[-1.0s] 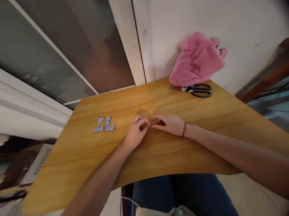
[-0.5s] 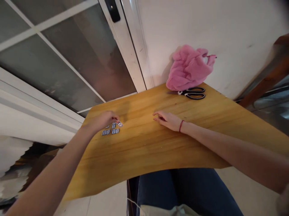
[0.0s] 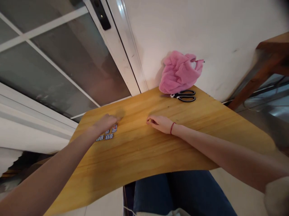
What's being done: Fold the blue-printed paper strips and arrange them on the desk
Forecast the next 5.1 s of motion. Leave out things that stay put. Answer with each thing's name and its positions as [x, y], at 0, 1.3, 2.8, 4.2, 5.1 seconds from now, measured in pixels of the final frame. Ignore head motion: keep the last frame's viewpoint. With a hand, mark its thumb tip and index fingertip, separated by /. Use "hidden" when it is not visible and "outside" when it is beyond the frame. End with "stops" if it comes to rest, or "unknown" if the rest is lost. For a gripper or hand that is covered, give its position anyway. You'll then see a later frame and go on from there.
blue-printed folded paper strip: [115, 128] hidden [152, 128] stops
blue-printed folded paper strip: [100, 138] [100, 138] [100, 138] [100, 138] [142, 140]
blue-printed folded paper strip: [109, 137] [138, 132] [152, 139] stops
left hand: [116, 123]/[117, 122] [138, 123]/[136, 116] [141, 129]/[141, 127] [140, 133]/[142, 131] [143, 142]/[144, 139]
right hand: [147, 123]/[148, 123] [150, 114]/[149, 118] [151, 127]/[155, 124] [152, 119]/[151, 120] [152, 119]/[152, 121]

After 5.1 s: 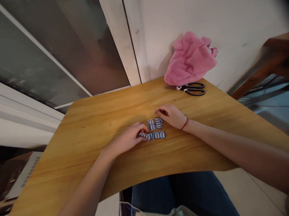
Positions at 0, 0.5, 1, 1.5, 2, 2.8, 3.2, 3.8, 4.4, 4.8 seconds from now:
blue-printed folded paper strip: [145, 136] [148, 136] [146, 136] [145, 137] [136, 116] [137, 127] [140, 127] [139, 125] stops
left hand: [146, 138]/[147, 135] [147, 131]/[143, 130] [149, 138]/[148, 132] [147, 138]/[146, 135] [139, 119]/[138, 117] [138, 121]/[139, 119] [139, 123]/[142, 119] [138, 132]/[138, 118] [139, 133]/[139, 117] [140, 132]/[137, 117]
right hand: [157, 112]/[156, 114] [158, 112]/[155, 114] [157, 112]/[156, 114] [157, 112]/[156, 114] [158, 113]/[156, 114] [157, 112]/[156, 114] [157, 112]/[156, 114] [157, 112]/[156, 114] [157, 113]/[156, 114] [152, 124]/[152, 116]

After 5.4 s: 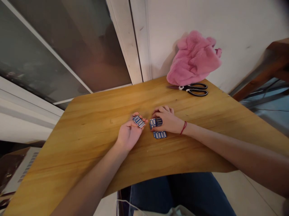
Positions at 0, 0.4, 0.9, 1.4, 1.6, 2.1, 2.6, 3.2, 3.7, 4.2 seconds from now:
blue-printed folded paper strip: [159, 122] [159, 122] [159, 122] [159, 122] [159, 122] [159, 122] [160, 124] [159, 122] [157, 124] [153, 126]
blue-printed folded paper strip: [153, 123] [153, 124] [154, 120] [149, 123] [147, 122] [143, 122] [141, 122] [141, 121] hidden hidden
blue-printed folded paper strip: [139, 122] [133, 119] [148, 128] [150, 131] [149, 131] [146, 129] [145, 130] [144, 130] [147, 131] hidden
left hand: [138, 125]/[137, 114] [134, 119]/[133, 112] [146, 121]/[149, 119] [147, 121]/[155, 115] [143, 117]/[152, 116] [145, 123]/[145, 118] [146, 124]/[145, 116] [147, 125]/[146, 117] [147, 120]/[150, 120] [152, 119]/[156, 122]
right hand: [151, 130]/[153, 121] [150, 128]/[152, 124] [150, 125]/[151, 120] [149, 131]/[149, 121] [149, 130]/[147, 121] [157, 119]/[160, 112] [159, 127]/[160, 120] [158, 125]/[156, 117] [156, 132]/[155, 123] [151, 130]/[152, 123]

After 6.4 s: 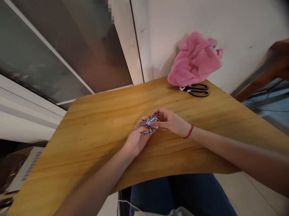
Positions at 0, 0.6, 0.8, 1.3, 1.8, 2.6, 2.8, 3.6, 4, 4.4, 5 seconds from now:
blue-printed folded paper strip: [153, 121] [150, 125] [144, 122] [142, 128] [146, 127] [148, 129] [146, 130] [145, 134] [148, 135] [148, 133] [150, 129]
left hand: [149, 130]/[148, 118] [153, 124]/[151, 120] [149, 123]/[146, 119] [145, 118]/[144, 115] [144, 118]/[147, 115] [146, 138]/[149, 122] [146, 130]/[147, 123] [153, 123]/[151, 126] [155, 125]/[150, 129] [158, 126]/[154, 131] [154, 125]/[155, 124]
right hand: [151, 125]/[152, 118] [148, 130]/[146, 122] [150, 126]/[148, 118] [151, 124]/[149, 119] [149, 127]/[148, 118] [147, 142]/[144, 119] [147, 143]/[144, 120] [146, 141]/[143, 123] [144, 144]/[142, 124] [143, 145]/[141, 128] [151, 135]/[147, 124]

